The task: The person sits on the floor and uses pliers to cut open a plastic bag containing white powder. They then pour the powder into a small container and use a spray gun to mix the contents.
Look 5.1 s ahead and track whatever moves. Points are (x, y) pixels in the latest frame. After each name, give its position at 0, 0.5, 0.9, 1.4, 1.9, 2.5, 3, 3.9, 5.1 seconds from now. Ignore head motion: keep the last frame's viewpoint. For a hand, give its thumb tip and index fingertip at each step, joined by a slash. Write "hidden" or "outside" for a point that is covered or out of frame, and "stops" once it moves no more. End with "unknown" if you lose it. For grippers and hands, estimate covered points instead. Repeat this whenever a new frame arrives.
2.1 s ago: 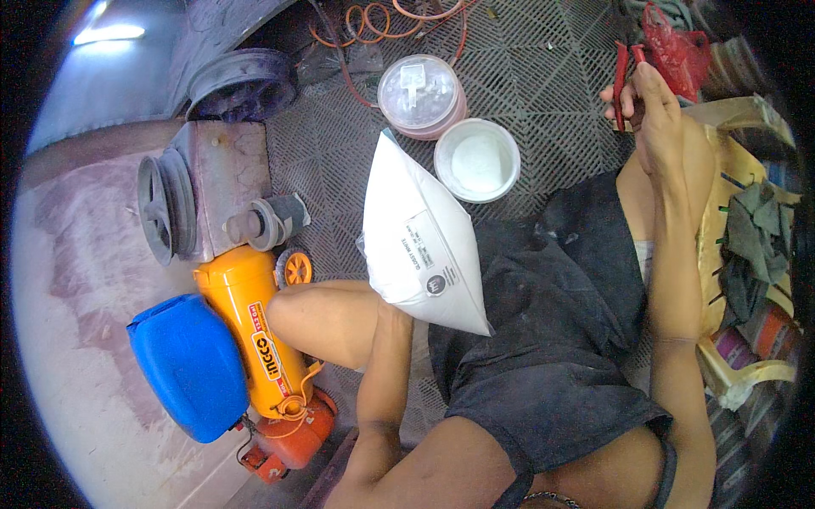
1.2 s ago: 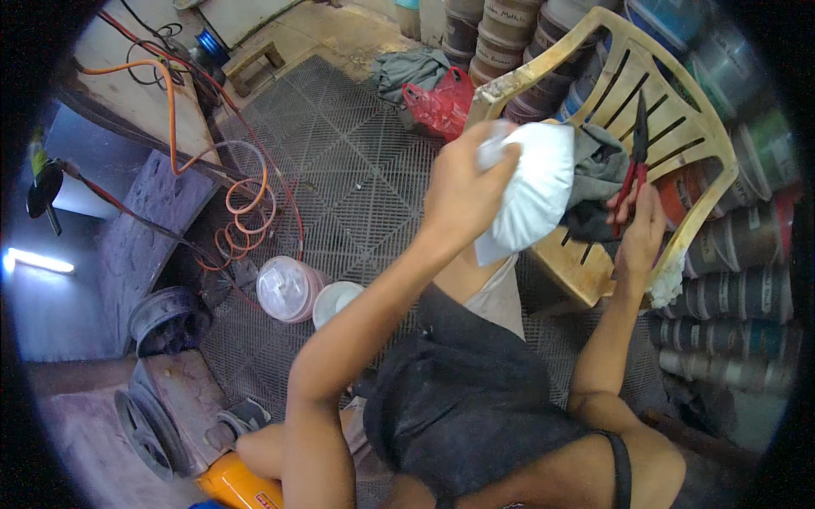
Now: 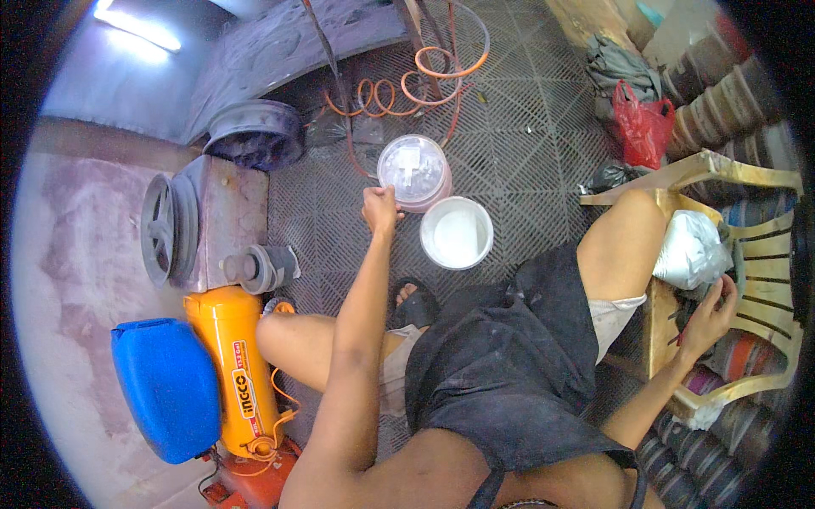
clear round lid: (411, 168) (402, 170) (421, 183) (452, 227) (462, 229) (480, 222) (475, 201) (547, 134) (507, 166)
tub of white powder: (456, 232) (456, 232) (456, 232) (456, 232) (456, 232) (456, 232) (477, 205) (556, 138) (508, 168)
left hand: (390, 186)/(384, 191) (374, 191)/(376, 194) (384, 198)/(380, 196) (437, 268)/(452, 254) (458, 266)/(463, 245) (505, 221)/(489, 175) (473, 255)/(507, 237) (547, 154)/(521, 132) (485, 176)/(478, 178)
right hand: (722, 282)/(725, 277) (704, 276)/(704, 269) (699, 265)/(698, 257) (694, 260)/(693, 252) (662, 243)/(661, 239) (640, 231)/(641, 227) (632, 223)/(636, 220) (639, 223)/(642, 222) (623, 192)/(619, 191)

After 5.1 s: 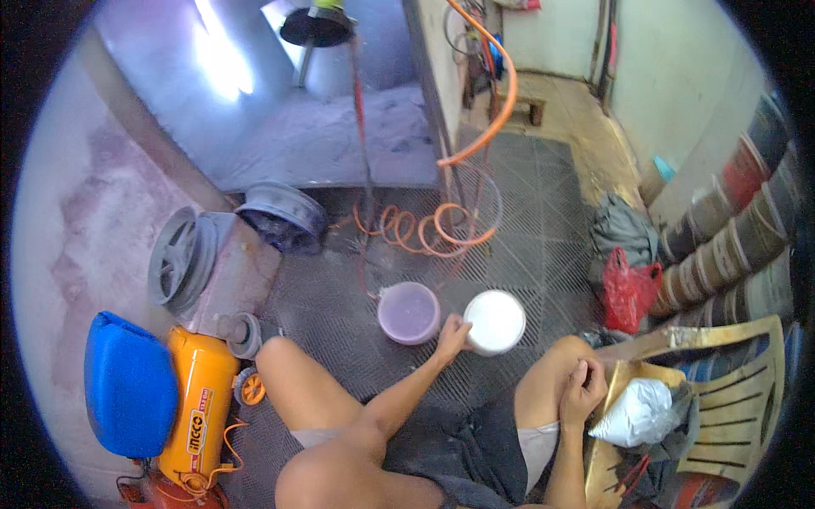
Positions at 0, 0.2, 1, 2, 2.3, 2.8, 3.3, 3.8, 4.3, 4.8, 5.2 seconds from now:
clear round lid: (494, 319) (471, 316) (448, 328) stops
tub of white powder: (493, 323) (471, 319) (448, 331) stops
orange and black powder spray gun: (321, 18) (321, 18) outside (249, 168) (338, 272) (352, 290) (320, 281) (308, 278) (288, 284) stops
long-nozzle air blow gun: hidden hidden outside (630, 74) (593, 178) (597, 161) (680, 206) (715, 230) (709, 223) (695, 221) (693, 221)
left hand: (472, 325)/(466, 325) (453, 335)/(446, 336) outside (293, 188)/(297, 177) (340, 300)/(334, 277) (347, 318)/(343, 289) (314, 312)/(314, 287) (290, 307)/(299, 275) (271, 312)/(283, 282) stops
right hand: (583, 364)/(581, 362) (568, 348)/(566, 348) outside (626, 99)/(577, 68) (607, 188)/(587, 172) (580, 178)/(592, 163) (682, 194)/(675, 198) (726, 217)/(711, 219) (716, 226)/(700, 226) (699, 233)/(687, 206) (693, 231)/(684, 213)

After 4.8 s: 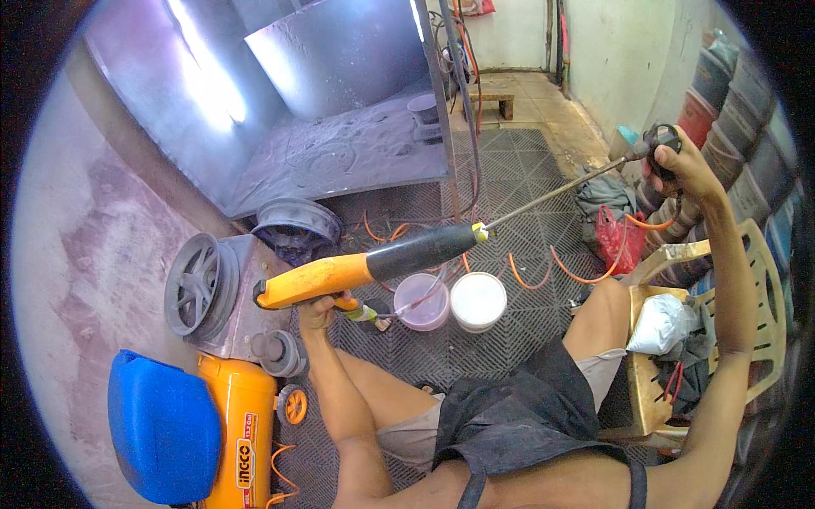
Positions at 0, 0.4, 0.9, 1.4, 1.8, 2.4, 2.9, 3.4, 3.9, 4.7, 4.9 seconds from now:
orange and black powder spray gun: (346, 271) (345, 271) (345, 272) (343, 270) (342, 268) (348, 262) (295, 209) (227, 247) (204, 274) (215, 265) (223, 259)
long-nozzle air blow gun: (652, 146) (651, 146) (652, 149) (650, 151) (650, 152) (641, 145) (599, 190) (600, 241) (604, 252) (586, 251) (569, 261)
left hand: (330, 302)/(334, 277) (328, 301)/(334, 277) (327, 300)/(334, 279) (328, 298)/(337, 277) (326, 296)/(337, 276) (333, 295)/(336, 263) (304, 255)/(312, 222) (244, 265)/(247, 237) (224, 283)/(221, 272) (238, 277)/(239, 264) (243, 267)/(243, 257)
right hand: (655, 149)/(646, 141) (651, 148)/(645, 146) (653, 152)/(646, 166) (651, 150)/(647, 171) (650, 154)/(646, 174) (642, 149)/(638, 165) (589, 198)/(590, 212) (604, 229)/(598, 245) (608, 248)/(596, 262) (581, 255)/(573, 266) (564, 265)/(558, 276)

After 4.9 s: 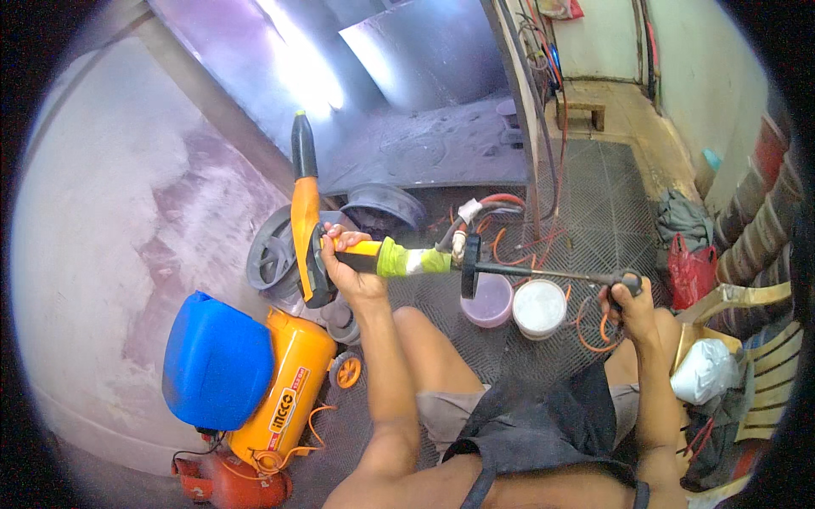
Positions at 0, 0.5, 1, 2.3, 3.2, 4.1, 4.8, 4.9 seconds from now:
orange and black powder spray gun: (307, 229) (295, 231) (289, 228) (331, 86) outside outside (431, 60) (431, 60)
long-nozzle air blow gun: (619, 281) (634, 289) (644, 281) (681, 261) (678, 272) (641, 183) (607, 225) (599, 245)
left hand: (323, 237)/(325, 229) (311, 239)/(315, 229) (302, 242)/(305, 221) (376, 90)/(369, 87) outside (445, 56)/(457, 61) (422, 198)/(429, 204) (386, 251)/(376, 249)
right hand: (613, 283)/(607, 294) (636, 290)/(624, 300) (648, 287)/(636, 294) (692, 260)/(672, 278) (693, 271)/(669, 284) (636, 180)/(624, 189) (595, 230)/(599, 234) (594, 250)/(603, 246)

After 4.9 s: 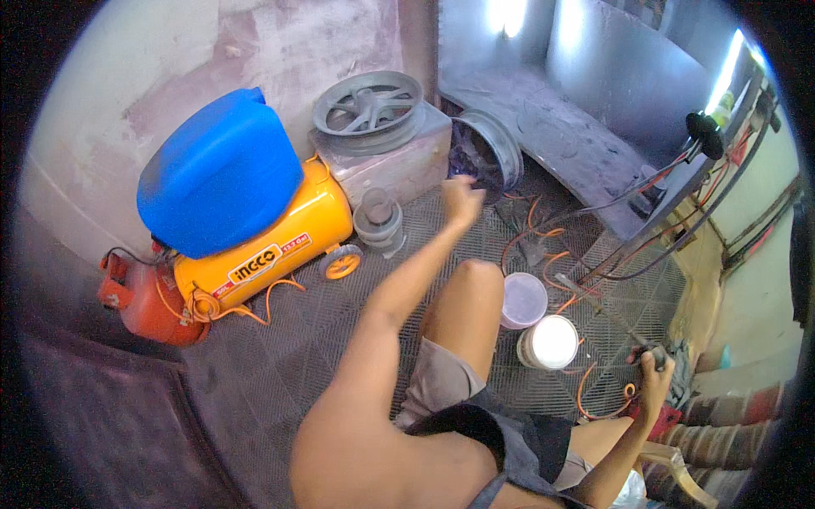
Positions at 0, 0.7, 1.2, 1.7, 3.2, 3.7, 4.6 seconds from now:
long-nozzle air blow gun: (651, 351) (620, 331) (651, 338) (662, 358) (663, 387) (662, 386) (638, 407)
clear cup with black rim: (376, 207) (427, 234) (449, 310) (441, 329) (492, 269) (451, 295) (459, 286)
left hand: (483, 193)/(474, 183) (429, 235)/(442, 209) (429, 312)/(469, 279) (388, 299)/(456, 283) (458, 284)/(445, 213) (393, 261)/(442, 228) (407, 252)/(441, 224)
right hand: (648, 353)/(650, 353) (605, 339)/(618, 331) (634, 361)/(641, 336) (657, 385)/(652, 350) (663, 414)/(659, 375) (660, 410)/(656, 375) (611, 429)/(635, 393)

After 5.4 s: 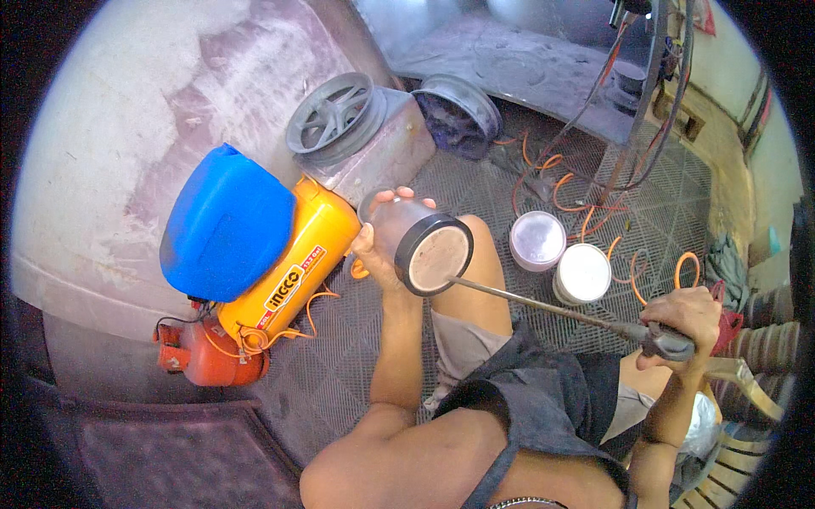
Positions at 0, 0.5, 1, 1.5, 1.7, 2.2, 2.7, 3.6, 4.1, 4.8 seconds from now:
long-nozzle air blow gun: (658, 338) (670, 321) (674, 313) (657, 308) (644, 322) (641, 311) (619, 309) (662, 313) (685, 324) (626, 292)
clear cup with black rim: (419, 246) (423, 244) (434, 242) (453, 196) (479, 194) (508, 200) (516, 200) (496, 183) (535, 229) (548, 235)
left hand: (360, 229)/(387, 194) (363, 229)/(389, 194) (374, 226)/(400, 191) (418, 203)/(458, 182) (438, 204)/(495, 184) (491, 209)/(525, 189) (497, 207)/(534, 189) (492, 196)/(504, 176) (523, 249)/(545, 202) (540, 262)/(572, 210)
right hand: (631, 357)/(657, 309) (628, 361)/(653, 309) (634, 357)/(655, 307) (652, 326)/(650, 296) (630, 338)/(640, 313) (612, 327)/(634, 309) (608, 314)/(627, 298) (641, 321)/(653, 311) (673, 337)/(688, 317) (626, 299)/(649, 288)

